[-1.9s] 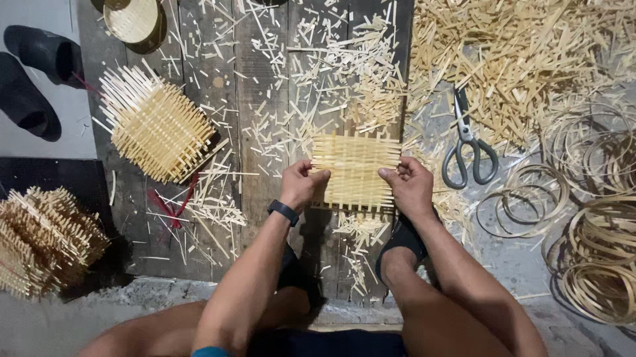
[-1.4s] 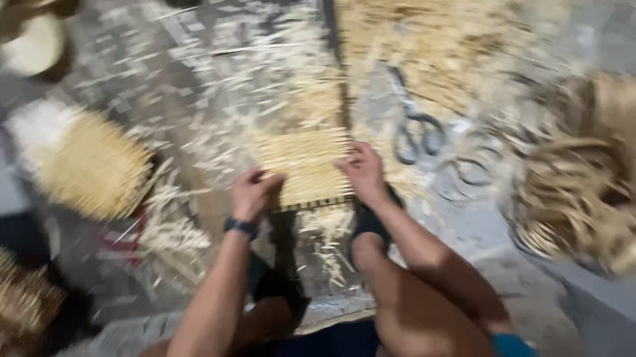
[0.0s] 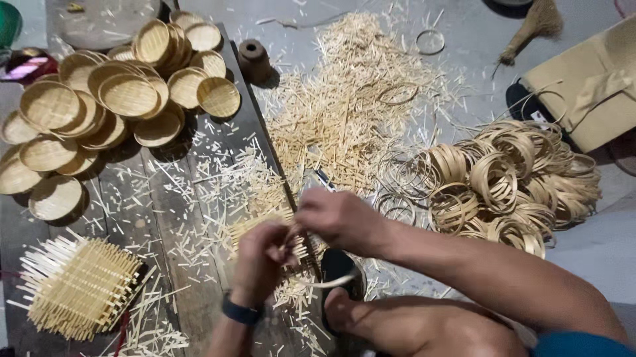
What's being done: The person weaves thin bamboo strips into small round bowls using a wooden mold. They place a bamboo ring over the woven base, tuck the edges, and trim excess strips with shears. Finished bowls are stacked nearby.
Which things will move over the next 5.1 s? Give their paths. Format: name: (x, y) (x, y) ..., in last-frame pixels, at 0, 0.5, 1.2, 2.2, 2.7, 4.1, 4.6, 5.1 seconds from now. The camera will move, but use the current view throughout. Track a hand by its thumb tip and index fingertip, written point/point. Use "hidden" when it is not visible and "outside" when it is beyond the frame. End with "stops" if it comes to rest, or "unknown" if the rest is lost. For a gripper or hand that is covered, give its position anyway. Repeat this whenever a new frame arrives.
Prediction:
woven bamboo mat (bowl base): (260, 230) (260, 230) (260, 230) (260, 230) (260, 230) (275, 221) (274, 224) (286, 229)
thin bamboo ring: (323, 263) (302, 264) (278, 266) (274, 237) (276, 241) (281, 228) (282, 230) hidden
left hand: (275, 216)/(290, 230) (213, 224)/(243, 257) (232, 222)/(225, 242) (258, 252)/(252, 241) (259, 253)/(254, 250) (275, 215)/(277, 214) (278, 217)/(277, 222) (266, 234)/(260, 232)
right hand: (296, 226)/(301, 221) (242, 262)/(255, 251) (280, 212)/(290, 228) (302, 235)/(306, 230) (305, 236)/(309, 232) (291, 261)/(292, 271) (298, 222)/(303, 227) (273, 221)/(279, 217)

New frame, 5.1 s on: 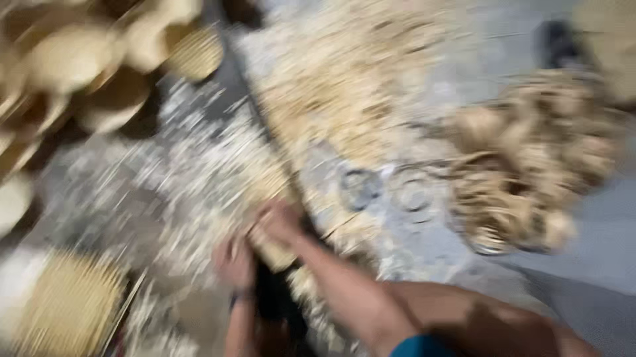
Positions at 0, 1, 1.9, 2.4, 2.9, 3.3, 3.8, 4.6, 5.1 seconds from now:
woven bamboo mat (bowl base): (272, 243) hidden hidden (264, 204) (267, 213) (273, 216) (274, 216) (281, 228) (270, 225)
grey-handled shears: (353, 180) (345, 166) (350, 190) (328, 227) (315, 212) (315, 212) (325, 209) (319, 213) (321, 217)
round wooden mold with handle: hidden (274, 224) (274, 234) (271, 225) (278, 230) (282, 233) (279, 232) (284, 236) (274, 236)
left hand: (245, 235)/(238, 232) (289, 211)/(280, 196) (295, 239)/(276, 216) (288, 226)/(262, 222) (293, 233)/(272, 220) (294, 247)/(280, 224) (290, 246)/(274, 219) (286, 252)/(283, 220) (296, 247)/(286, 225)
right hand: (252, 222)/(259, 215) (374, 191)/(376, 185) (357, 208)/(361, 192) (331, 236)/(340, 218) (335, 220)/(345, 208) (336, 214)/(342, 203) (338, 211)/(342, 204) (333, 222)/(337, 208) (331, 227)/(342, 205)

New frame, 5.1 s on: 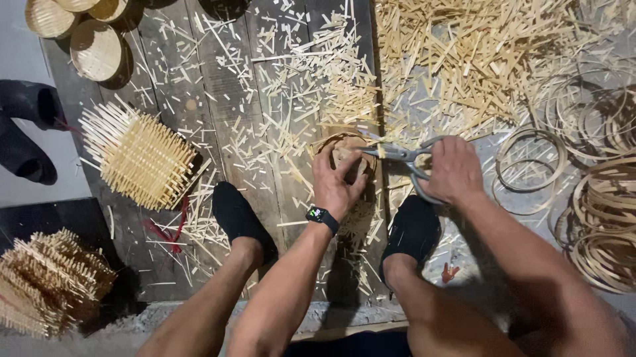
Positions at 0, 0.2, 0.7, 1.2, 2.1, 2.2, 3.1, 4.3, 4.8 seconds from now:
woven bamboo mat (bowl base): (343, 149) (348, 155) (346, 159) (352, 167) (360, 171) (362, 170) (357, 184) (356, 185) (327, 185)
thin bamboo ring: hidden hidden (345, 159) (350, 167) (358, 171) (359, 172) (355, 183) hidden (331, 182)
grey-handled shears: (405, 156) (396, 152) (401, 153) (407, 155) (448, 120) stops
round wooden mold with handle: (345, 159) (352, 163) (349, 162) (354, 171) (360, 174) (362, 181) (357, 186) (365, 189) (369, 207)
left hand: (364, 180)/(360, 154) (362, 188)/(368, 162) (361, 186)/(362, 160) (349, 191)/(359, 158) (345, 152)/(339, 143) (347, 155)/(345, 150) (332, 188)/(341, 186) (350, 166)/(351, 161) (320, 152)/(322, 160)
right hand: (412, 172)/(437, 151) (420, 168)/(435, 156) (422, 164)/(431, 150) (422, 167)/(429, 151) (415, 160)/(424, 146) (391, 167)/(391, 158) (382, 185)/(382, 189) (358, 198)/(372, 184) (377, 206)/(380, 188)

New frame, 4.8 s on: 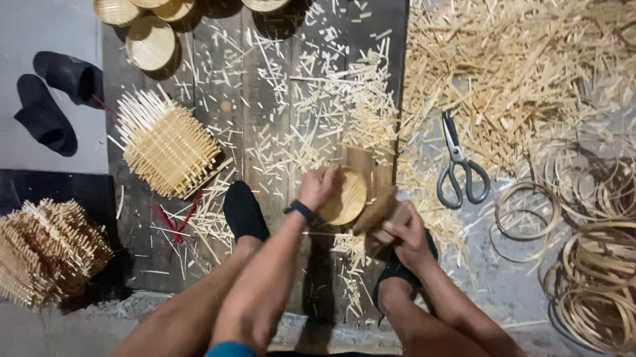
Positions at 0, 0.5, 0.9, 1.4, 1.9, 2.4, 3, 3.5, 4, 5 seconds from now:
woven bamboo mat (bowl base): (343, 195) outside outside outside hidden hidden hidden hidden hidden hidden
round wooden mold with handle: (383, 218) (374, 211) (341, 194) (349, 204) (349, 204) hidden hidden hidden hidden hidden
woven bamboo mat with long strip ends: (171, 151) (171, 151) (171, 151) (168, 152) (307, 160) (350, 194) (351, 194) (356, 204) stops
thin bamboo ring: (527, 210) (527, 210) (527, 210) (527, 210) (527, 210) (527, 210) (527, 210) (550, 223) (484, 231) (459, 255)
thin bamboo ring: hidden hidden hidden hidden hidden hidden hidden (547, 221) (489, 227) (523, 269)
left hand: (337, 166)/(337, 174) (333, 159)/(334, 161) (298, 171)/(291, 164) (195, 173)/(190, 171) (305, 207)/(310, 202) (325, 194)/(316, 193) (326, 197)/(313, 186) (307, 186)/(280, 166) (470, 247)/(468, 228) (442, 233)/(449, 225)
right hand: (388, 221)/(392, 206) (393, 216)/(386, 197) (381, 200)/(376, 195) (401, 226)/(394, 225) (393, 196)/(381, 196) (380, 198)/(387, 191) (475, 202)/(485, 197) (525, 238)/(530, 236) (480, 275)/(487, 276) (538, 264)/(560, 253)

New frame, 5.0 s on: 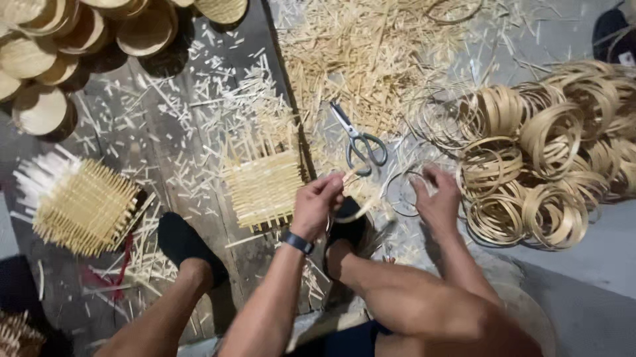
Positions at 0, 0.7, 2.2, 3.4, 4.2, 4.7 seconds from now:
woven bamboo mat with long strip ends: (264, 188) (264, 188) (264, 188) (264, 188) (283, 164) (285, 165)
thin bamboo ring: (358, 193) (330, 236) (278, 176) (281, 179) (289, 172) (290, 174)
thin bamboo ring: (409, 192) (425, 179) stops
left hand: (338, 178)/(343, 173) (273, 152)/(299, 190) (253, 179)/(249, 173) (258, 184)/(253, 181) (280, 152)/(279, 148) (278, 155)/(276, 152)
right hand: (408, 177)/(418, 164) (296, 194)/(299, 188) (302, 168)/(305, 161) (304, 172)/(309, 169) (293, 201)/(294, 212) (294, 202)/(296, 213)

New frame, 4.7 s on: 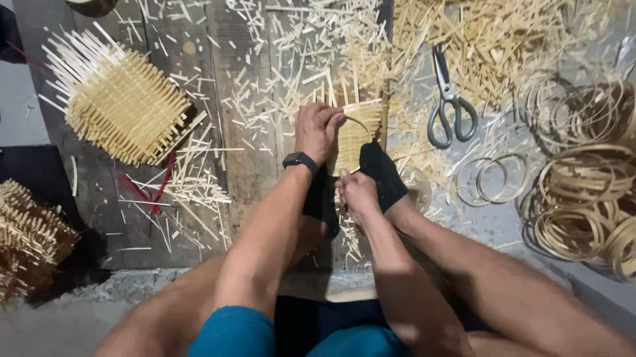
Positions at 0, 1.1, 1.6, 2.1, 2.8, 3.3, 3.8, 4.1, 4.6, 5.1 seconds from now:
grey-handled shears: (448, 96) (448, 96) (448, 96) (439, 95) (419, 134) (409, 115) (407, 117) (405, 120) (407, 116) (392, 113)
round wooden mold with handle: hidden hidden (351, 121) (338, 132) (351, 126) (347, 121) (359, 126) (353, 124) (350, 119) (356, 123)
woven bamboo mat with long strip ends: (353, 139) (346, 147) (349, 123) (346, 114) (356, 106) (354, 105) (356, 107) (355, 101) (355, 102) (359, 105)
left hand: (339, 116)/(338, 111) (333, 113)/(332, 116) (335, 143)/(344, 132) (341, 154)/(346, 120) (355, 151)/(352, 110) (352, 152)/(353, 114) (350, 145)/(353, 108) (363, 143)/(354, 112) (364, 147)/(366, 121) (367, 144)/(352, 109)
right hand: (340, 171)/(339, 183) (370, 134)/(370, 139) (534, 115)/(544, 110) (435, 133)/(451, 115) (417, 153)/(434, 133) (420, 130)/(432, 116) (418, 132)/(433, 116) (422, 131)/(427, 118) (417, 127)/(429, 114) (419, 128)/(432, 114)

